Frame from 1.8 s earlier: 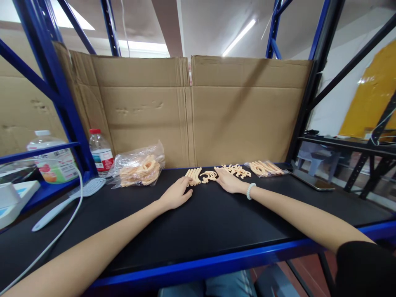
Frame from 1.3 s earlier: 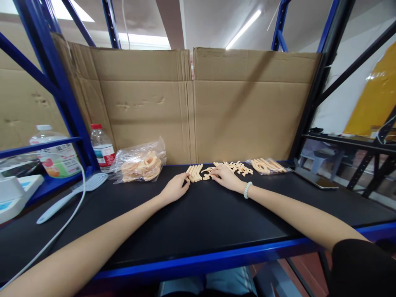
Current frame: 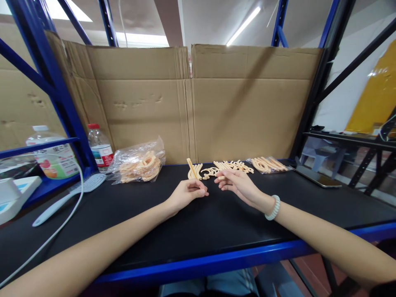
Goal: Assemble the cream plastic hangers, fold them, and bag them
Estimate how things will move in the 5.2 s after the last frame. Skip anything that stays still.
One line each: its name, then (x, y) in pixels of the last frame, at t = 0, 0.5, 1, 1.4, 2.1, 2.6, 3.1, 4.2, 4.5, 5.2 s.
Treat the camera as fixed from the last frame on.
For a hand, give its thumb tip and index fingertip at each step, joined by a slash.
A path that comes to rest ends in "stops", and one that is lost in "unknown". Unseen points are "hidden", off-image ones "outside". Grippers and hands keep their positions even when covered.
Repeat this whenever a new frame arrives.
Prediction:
cream hanger arm: (194, 171) (198, 174) (193, 189) (194, 190) (197, 195) (194, 191) (194, 195) (196, 194) (195, 191) (194, 182)
left hand: (209, 192)/(204, 192) (207, 190)/(200, 171) (212, 198)/(205, 195) (214, 199)/(206, 196) (215, 199)/(208, 202) (211, 195)/(206, 197) (212, 197)/(207, 199) (216, 201)/(207, 200) (216, 198)/(205, 198) (209, 185)/(205, 188)
right hand: (221, 173)/(218, 177) (216, 186)/(217, 181) (214, 193)/(213, 193) (214, 192)/(213, 194) (212, 195)/(217, 195) (215, 187)/(218, 188) (213, 192)/(214, 194) (211, 197)/(218, 196) (211, 195)/(217, 195) (213, 184)/(215, 188)

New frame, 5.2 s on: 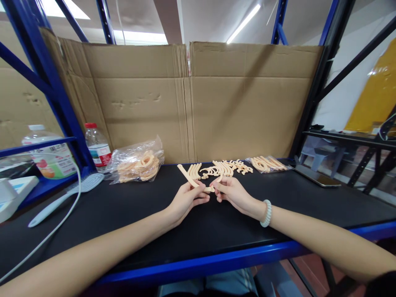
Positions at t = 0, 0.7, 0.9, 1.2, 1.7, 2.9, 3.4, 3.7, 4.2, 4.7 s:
cream hanger arm: (192, 181) (191, 183) (189, 182) (190, 182) (188, 182) (186, 186) (186, 186) (187, 181) (197, 188) (194, 195)
cream hanger hook: (220, 179) (214, 177) (214, 176) (216, 177) (215, 177) (199, 183) (199, 182) (202, 179) (215, 177) (213, 182)
cream hanger arm: (218, 168) (218, 168) (218, 168) (218, 167) (226, 164) (215, 173) (213, 181) (219, 174) (225, 184) (224, 191)
left hand: (207, 184)/(203, 187) (208, 189)/(207, 189) (204, 187)/(205, 185) (197, 180)/(203, 183) (204, 190)/(207, 184) (209, 196)/(205, 192) (209, 196)/(204, 192) (209, 189)/(203, 186) (191, 183)/(187, 180) (186, 196)/(186, 197)
right hand: (211, 184)/(213, 188) (223, 165)/(223, 170) (221, 176)/(217, 173) (222, 175)/(218, 176) (229, 158)/(226, 159) (211, 189)/(210, 185) (209, 196)/(209, 193) (208, 191)/(211, 187) (234, 179)/(232, 174) (233, 190)/(233, 189)

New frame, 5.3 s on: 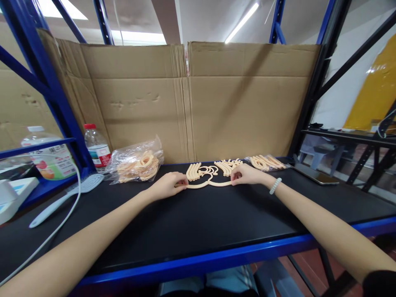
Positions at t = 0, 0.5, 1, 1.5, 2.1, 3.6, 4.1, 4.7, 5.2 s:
left hand: (186, 187)/(187, 188) (187, 186)/(188, 185) (177, 182)/(185, 180) (177, 183)/(184, 180) (177, 182)/(184, 180) (178, 182)/(184, 180) (178, 182)/(184, 181) (193, 180)/(194, 171) (193, 170)/(193, 167)
right hand: (232, 184)/(233, 184) (233, 183)/(234, 183) (239, 182)/(238, 182) (239, 182)/(239, 182) (240, 182)/(238, 182) (240, 183)/(238, 182) (239, 183)/(238, 181) (216, 173)/(212, 169) (210, 169)/(207, 169)

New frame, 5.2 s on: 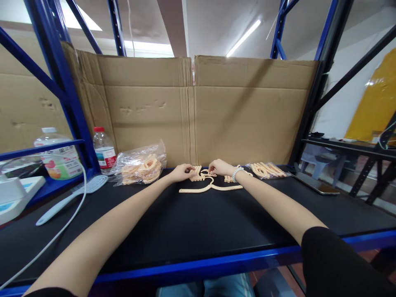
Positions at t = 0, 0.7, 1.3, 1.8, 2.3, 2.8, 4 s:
cream hanger arm: (191, 175) (188, 173) (188, 169) (196, 192) (195, 195) (196, 197) (196, 192)
cream hanger hook: (213, 172) (213, 159) (219, 174) (220, 178) (222, 180) stops
left hand: (195, 175)/(195, 171) (191, 170)/(188, 171) (191, 172)/(191, 170) (205, 197)/(198, 193) (205, 197)/(198, 196) (205, 200)/(199, 198) (207, 195)/(198, 193)
right hand: (212, 174)/(209, 173) (210, 162)/(210, 164) (219, 171)/(218, 173) (216, 189)/(219, 176) (215, 191)/(217, 191) (213, 192)/(217, 194) (212, 191)/(217, 191)

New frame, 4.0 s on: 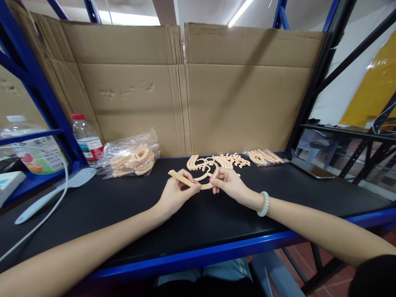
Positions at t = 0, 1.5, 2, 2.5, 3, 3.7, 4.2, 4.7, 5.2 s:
cream hanger arm: (190, 183) (189, 179) (188, 178) stops
cream hanger hook: (217, 171) (206, 173) (205, 174) (198, 176) (195, 175) (195, 177) (196, 177) (196, 174) (197, 173)
cream hanger arm: (218, 162) (220, 161) (217, 155) (218, 156) (215, 167) (213, 172) stops
right hand: (207, 181)/(213, 181) (222, 168)/(219, 171) (226, 152)/(221, 155) (219, 169)/(219, 159) (208, 184)/(206, 179) (208, 187)/(205, 182) (207, 186)/(204, 184) (206, 190)/(206, 187) (204, 191)/(208, 187)

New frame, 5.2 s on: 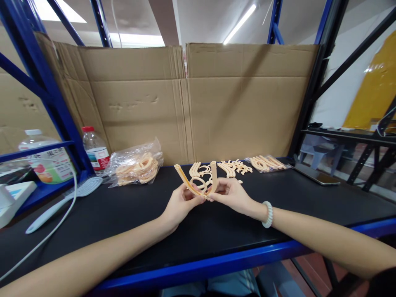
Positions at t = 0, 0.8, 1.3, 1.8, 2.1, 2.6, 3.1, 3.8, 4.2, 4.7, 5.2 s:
cream hanger arm: (189, 185) (186, 185) (195, 184) (195, 191) stops
cream hanger hook: (200, 181) (202, 177) (216, 169) (215, 176) stops
cream hanger arm: (215, 181) (220, 176) (224, 183) (225, 188) (225, 187) stops
left hand: (207, 198)/(198, 190) (206, 194)/(197, 190) (186, 181)/(183, 178) (185, 191)/(184, 191) (186, 190)/(187, 189) (186, 190)/(188, 187) (182, 184)/(184, 184) (179, 184)/(184, 186) stops
right hand: (207, 199)/(210, 195) (209, 192)/(212, 187) (233, 183)/(234, 181) (233, 188)/(234, 186) (234, 187)/(234, 185) (235, 185)/(233, 183) (242, 176)/(238, 180) (245, 177)/(239, 181) (246, 177)/(239, 181) (246, 177)/(240, 181) (244, 175)/(238, 178)

